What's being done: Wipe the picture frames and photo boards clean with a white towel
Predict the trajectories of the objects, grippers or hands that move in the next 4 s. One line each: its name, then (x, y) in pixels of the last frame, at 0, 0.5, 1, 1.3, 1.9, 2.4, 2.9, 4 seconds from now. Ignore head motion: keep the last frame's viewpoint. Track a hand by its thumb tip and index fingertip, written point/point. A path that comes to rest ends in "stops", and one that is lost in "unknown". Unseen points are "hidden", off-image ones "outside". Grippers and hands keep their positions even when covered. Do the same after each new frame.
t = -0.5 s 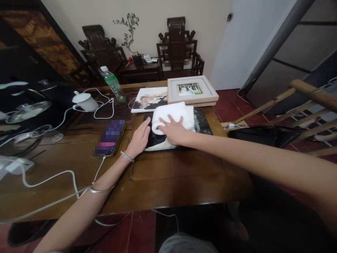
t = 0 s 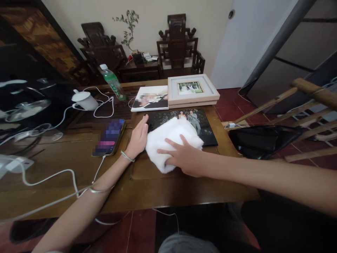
white folded towel: (173, 143) (180, 117) (164, 112) (196, 111) (203, 143) (194, 110) (203, 144) (191, 140)
left hand: (147, 124)/(150, 115) (156, 131)/(156, 123) stops
right hand: (182, 162)/(165, 165) (178, 129)/(164, 123) (162, 121)/(151, 118) (203, 122)/(188, 120) (214, 165)/(192, 164) (200, 120)/(186, 120) (214, 167)/(193, 166) (193, 166)/(177, 158)

